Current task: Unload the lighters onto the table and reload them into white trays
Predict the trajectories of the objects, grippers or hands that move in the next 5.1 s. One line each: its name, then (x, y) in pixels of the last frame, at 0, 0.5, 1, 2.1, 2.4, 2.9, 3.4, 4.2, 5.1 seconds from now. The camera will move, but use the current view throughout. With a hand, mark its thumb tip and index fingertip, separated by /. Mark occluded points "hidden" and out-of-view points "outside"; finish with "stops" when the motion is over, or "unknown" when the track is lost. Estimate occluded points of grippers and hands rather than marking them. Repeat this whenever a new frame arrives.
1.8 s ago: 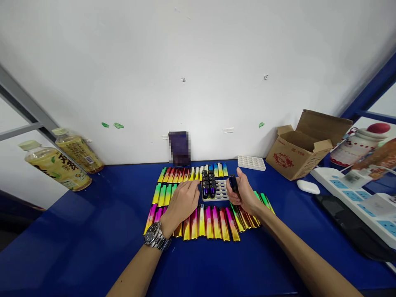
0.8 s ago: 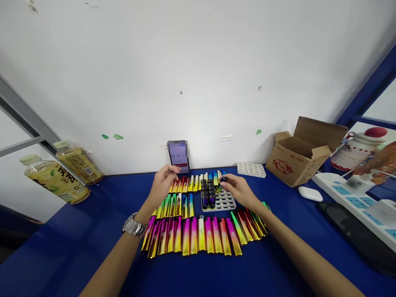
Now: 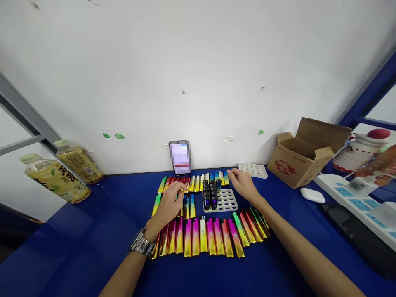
blue and gold lighter: (226, 178) (230, 173) (231, 192) (234, 194) (235, 193) (229, 186) (221, 191) stops
blue and gold lighter: (222, 177) (222, 177) (222, 177) (222, 177) (222, 177) (222, 177) (222, 177) (221, 177) (242, 189)
right hand: (228, 171)/(227, 180) (230, 176)/(233, 177) (232, 182)/(231, 194) (233, 186)/(238, 200) (232, 185)/(237, 199) (232, 181)/(229, 181) (226, 187)/(228, 195) (221, 176)/(224, 178) (241, 175)/(240, 194)

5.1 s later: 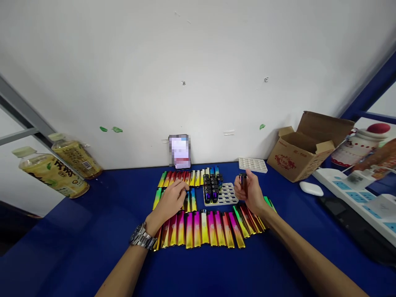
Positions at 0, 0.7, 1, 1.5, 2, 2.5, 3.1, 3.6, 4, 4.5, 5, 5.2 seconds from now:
blue and gold lighter: (243, 182) (240, 186) (240, 186) (240, 179) (225, 184) (223, 187) stops
blue and gold lighter: (217, 170) (217, 170) (217, 170) (217, 170) (217, 170) (217, 170) (217, 170) (224, 168) (242, 176) (239, 186) stops
right hand: (242, 168)/(241, 188) (237, 177)/(242, 193) (237, 178)/(241, 193) (242, 169)/(238, 178) (228, 182)/(226, 184) (225, 186)/(225, 195) (222, 168)/(226, 175) (223, 169)/(225, 169) (237, 173)/(237, 173) (237, 177)/(240, 192) (235, 180)/(239, 195) (236, 181)/(239, 196)

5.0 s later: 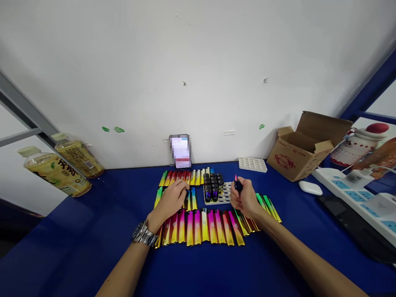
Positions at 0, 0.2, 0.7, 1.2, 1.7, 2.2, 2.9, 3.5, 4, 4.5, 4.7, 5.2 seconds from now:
blue and gold lighter: (238, 186) (238, 186) (240, 184) (228, 189) (224, 189) (221, 189) (221, 189) (221, 189) (221, 189) (221, 189) (221, 189) hidden
blue and gold lighter: (212, 170) (212, 170) (212, 170) (212, 170) (212, 170) (212, 170) (222, 163) (241, 188) (239, 188) (238, 188) (238, 184) (226, 192)
right hand: (235, 180)/(238, 194) (235, 181)/(239, 194) (239, 175)/(239, 180) (226, 187)/(231, 188) (219, 190)/(234, 196) (221, 166)/(228, 175) (222, 165)/(224, 169) (238, 177)/(242, 196) (235, 181)/(240, 196) (236, 179)/(238, 195) (241, 172)/(231, 185) (227, 190)/(224, 188)

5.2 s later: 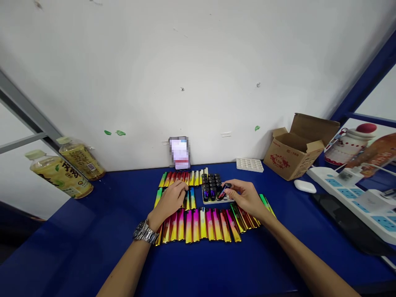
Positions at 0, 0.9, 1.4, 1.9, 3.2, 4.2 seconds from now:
white and gold lighter: (206, 172) (206, 172) (212, 170) (217, 164) (234, 179) (232, 172)
left hand: (183, 188)/(188, 191) (183, 188)/(188, 191) (183, 188)/(188, 192) (183, 188)/(189, 192) (202, 194)/(204, 195) (202, 194)/(204, 196)
right hand: (223, 189)/(221, 187) (216, 167)/(213, 169) (207, 172)/(213, 168) (217, 170)/(217, 167) (233, 171)/(235, 185) (233, 167)/(230, 170)

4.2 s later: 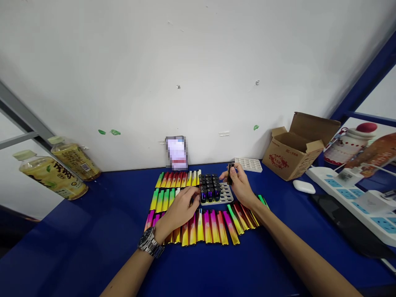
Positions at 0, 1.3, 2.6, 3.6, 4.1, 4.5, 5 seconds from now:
white and gold lighter: (230, 173) (221, 180) (221, 180) (221, 180) (221, 180) (221, 180) hidden
white and gold lighter: (199, 177) (199, 177) (206, 170) (231, 176) (228, 178) (227, 177) (223, 176)
right hand: (231, 167)/(228, 170) (220, 159)/(212, 168) (201, 167)/(205, 177) (230, 168)/(233, 184) (227, 173)/(231, 184) (227, 170)/(229, 183) (228, 172)/(223, 172)

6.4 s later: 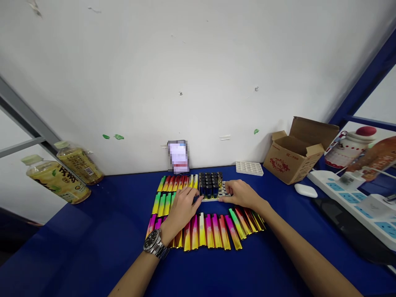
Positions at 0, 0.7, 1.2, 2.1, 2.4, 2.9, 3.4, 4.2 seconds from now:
blue and gold lighter: hidden (197, 202) (205, 195) (231, 186) (231, 186) (232, 185) (230, 179) (217, 180)
left hand: (202, 195)/(199, 198) (199, 203)/(193, 209) (204, 199)/(201, 200) (203, 197)/(204, 199) (203, 197)/(204, 199) (203, 197)/(204, 199) (202, 196)/(203, 199) (186, 192)/(188, 191)
right hand: (218, 199)/(229, 195) (217, 188)/(224, 188) (204, 194)/(207, 200) (220, 178)/(230, 189) (220, 179)/(229, 190) (220, 179)/(229, 190) (233, 170)/(224, 171) (219, 177)/(217, 170)

